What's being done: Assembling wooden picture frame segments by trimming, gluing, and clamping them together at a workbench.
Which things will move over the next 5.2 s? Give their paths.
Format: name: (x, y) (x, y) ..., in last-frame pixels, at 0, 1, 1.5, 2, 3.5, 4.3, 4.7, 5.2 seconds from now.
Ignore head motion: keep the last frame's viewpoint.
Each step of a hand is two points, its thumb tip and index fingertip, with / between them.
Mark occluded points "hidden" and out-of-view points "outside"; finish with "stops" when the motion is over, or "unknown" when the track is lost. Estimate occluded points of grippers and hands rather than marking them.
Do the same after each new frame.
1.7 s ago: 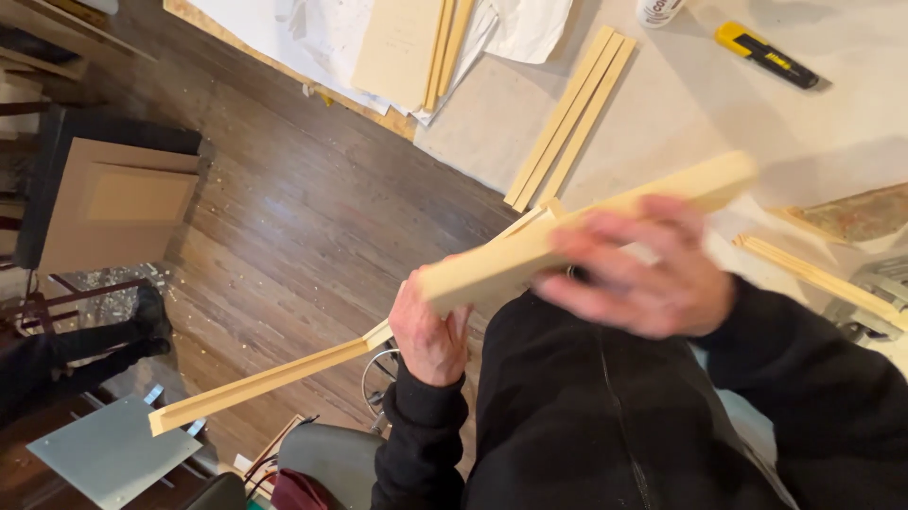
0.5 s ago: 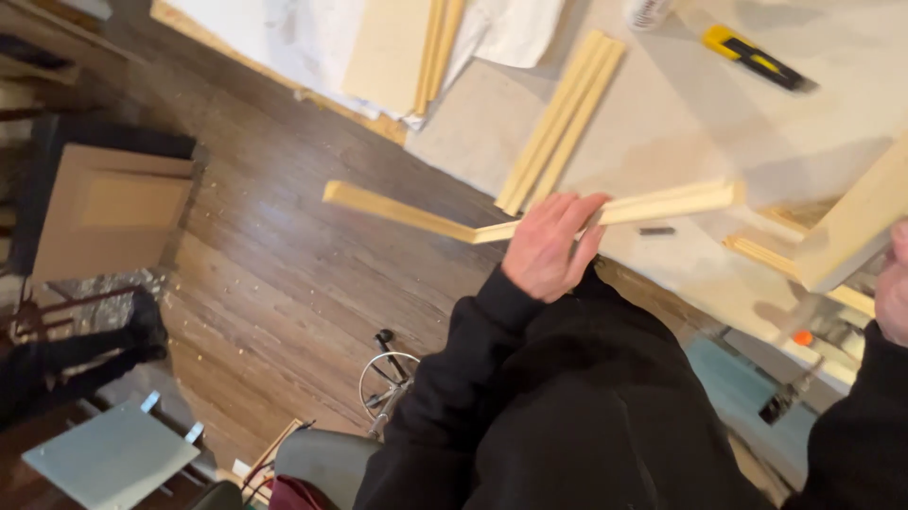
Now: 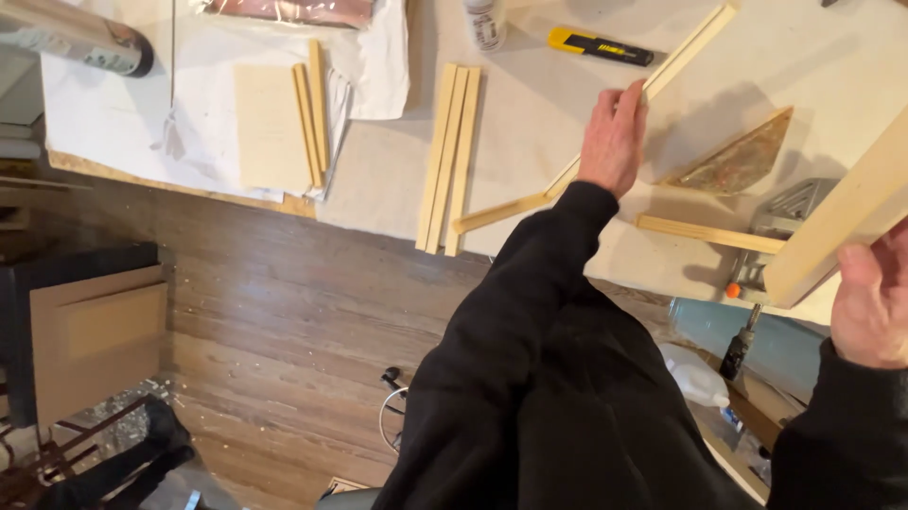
wooden sanding block: (844, 213) (767, 181) (751, 199) (703, 209) (610, 145) (488, 274) (539, 224) (563, 249)
L-shaped wooden frame half: (596, 153) (635, 114) stops
L-shaped wooden frame half: (463, 159) (463, 159) (478, 160) (356, 261) (311, 364) (313, 372) (329, 371) (325, 369)
left hand: (646, 110)/(643, 81) (477, 188)/(458, 164) (487, 167)/(478, 148) (380, 234)/(368, 202) (417, 307)/(385, 291) (410, 309)/(388, 289) (427, 306)/(400, 292) (420, 305)/(395, 293)
right hand: (848, 248)/(853, 206) (766, 225)/(769, 184) (742, 243)/(759, 200) (702, 256)/(719, 198) (631, 193)/(628, 172) (490, 301)/(478, 304) (555, 251)/(563, 242) (575, 285)/(580, 253)

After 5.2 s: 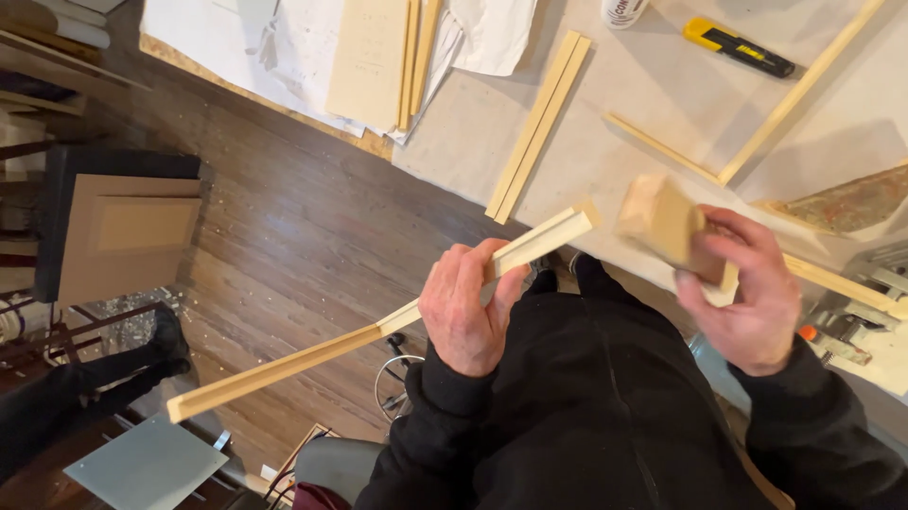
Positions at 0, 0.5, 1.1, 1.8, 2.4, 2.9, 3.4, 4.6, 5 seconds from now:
wooden sanding block: (678, 234) (613, 245) (653, 289) (696, 206) (627, 206) (632, 236) outside outside outside
L-shaped wooden frame half: (426, 305) (435, 285) (406, 269) (407, 281) (436, 296) (449, 305) (471, 286) (449, 285) (437, 323)
white glue bottle with brown nozzle: (623, 11) (623, 11) (623, 11) (623, 11) (623, 11) (623, 11) (623, 11) (623, 11) (636, 37)
left hand: (525, 261)/(501, 244) (537, 269)/(505, 235) (511, 260)/(490, 224) (507, 248)/(483, 216) (530, 249)/(508, 220) (526, 256)/(526, 213) (520, 252)/(520, 212) (501, 260)/(498, 216) (495, 286)/(489, 245)
right hand: (679, 274)/(700, 241) (652, 262)/(621, 207) (678, 284)/(626, 251) (704, 271)/(725, 199) (584, 272)/(656, 205) (639, 251)/(677, 233) outside outside/(580, 26) outside

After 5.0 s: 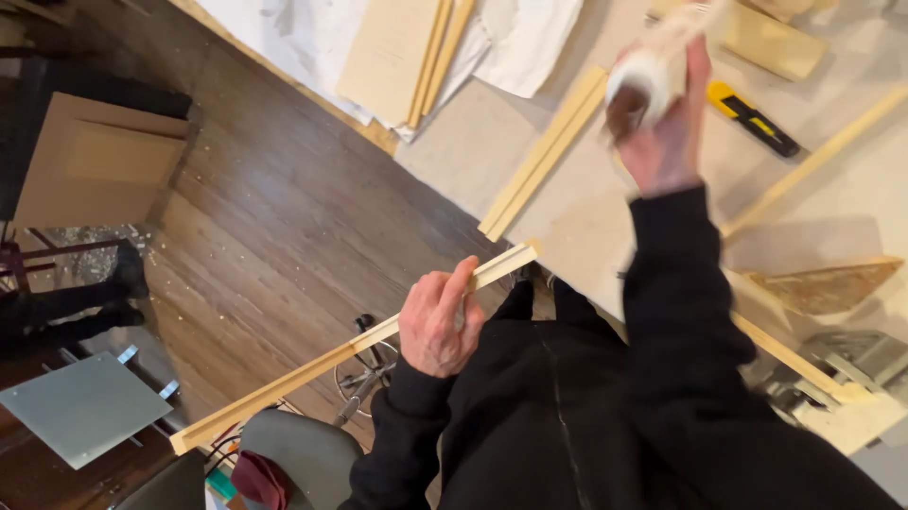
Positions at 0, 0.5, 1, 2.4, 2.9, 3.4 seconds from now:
L-shaped wooden frame half: (404, 320) (429, 304) (429, 298) (431, 290) (425, 292) (544, 278)
white glue bottle with brown nozzle: (657, 74) (857, 210) hidden (801, 239) (788, 202) (621, 212)
left hand: (469, 294)/(470, 253) (519, 291)/(516, 259) (522, 290)/(519, 258) (532, 294)/(534, 258) (534, 292)/(534, 258) (640, 288)/(645, 269)
right hand: (710, 43)/(668, 33) outside unknown

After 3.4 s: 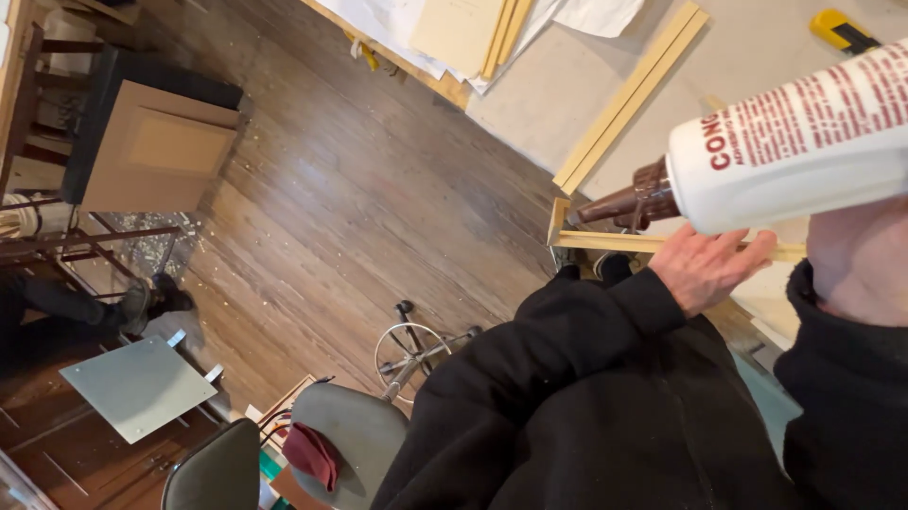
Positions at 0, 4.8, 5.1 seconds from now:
L-shaped wooden frame half: hidden (743, 232) (710, 239)
L-shaped wooden frame half: (638, 244) (526, 103) (526, 103)
white glue bottle with brown nozzle: (787, 149) outside outside
left hand: (757, 256)/(768, 234) (709, 236)/(765, 214) (676, 241)/(728, 218)
right hand: outside/(854, 126) outside outside

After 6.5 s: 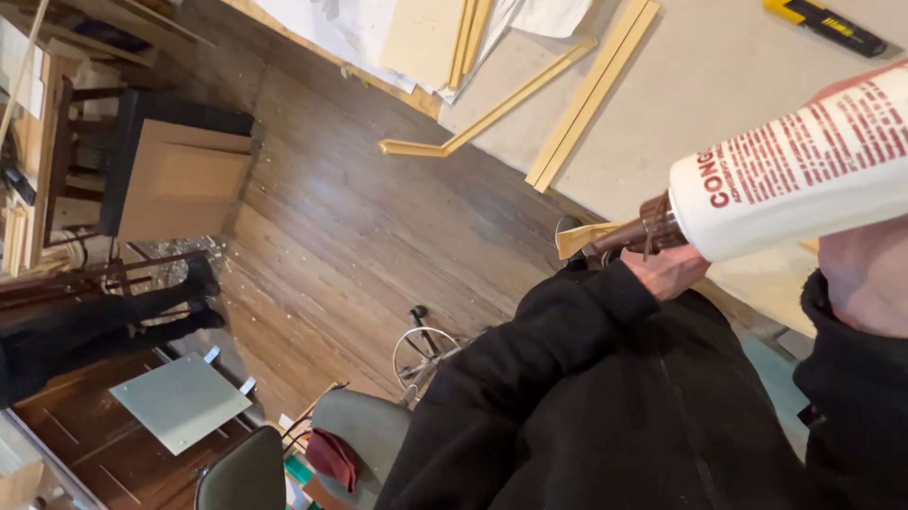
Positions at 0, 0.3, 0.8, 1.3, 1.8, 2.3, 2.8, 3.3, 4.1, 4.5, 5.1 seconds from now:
L-shaped wooden frame half: (603, 234) (595, 229) (596, 228) (596, 227) (601, 227) (501, 268) (501, 241) (578, 266) (658, 347) (663, 355) (671, 354)
white glue bottle with brown nozzle: (787, 167) (783, 153) (789, 145) (801, 135) outside outside outside outside hidden hidden hidden
left hand: (699, 236)/(730, 207) (717, 244)/(738, 215) (725, 244)/(747, 213) (729, 230)/(764, 198) (618, 232)/(639, 199) (514, 278)/(512, 242) (494, 257)/(496, 223) (552, 274)/(576, 251) (623, 353)/(659, 337) (629, 359)/(668, 346) (635, 360)/(673, 346)
right hand: (907, 169)/(832, 149) outside/(871, 92) outside/(868, 94) outside/(898, 69) (889, 25)/outside outside (668, 92)/(645, 75) (809, 283)/(782, 251) outside outside outside

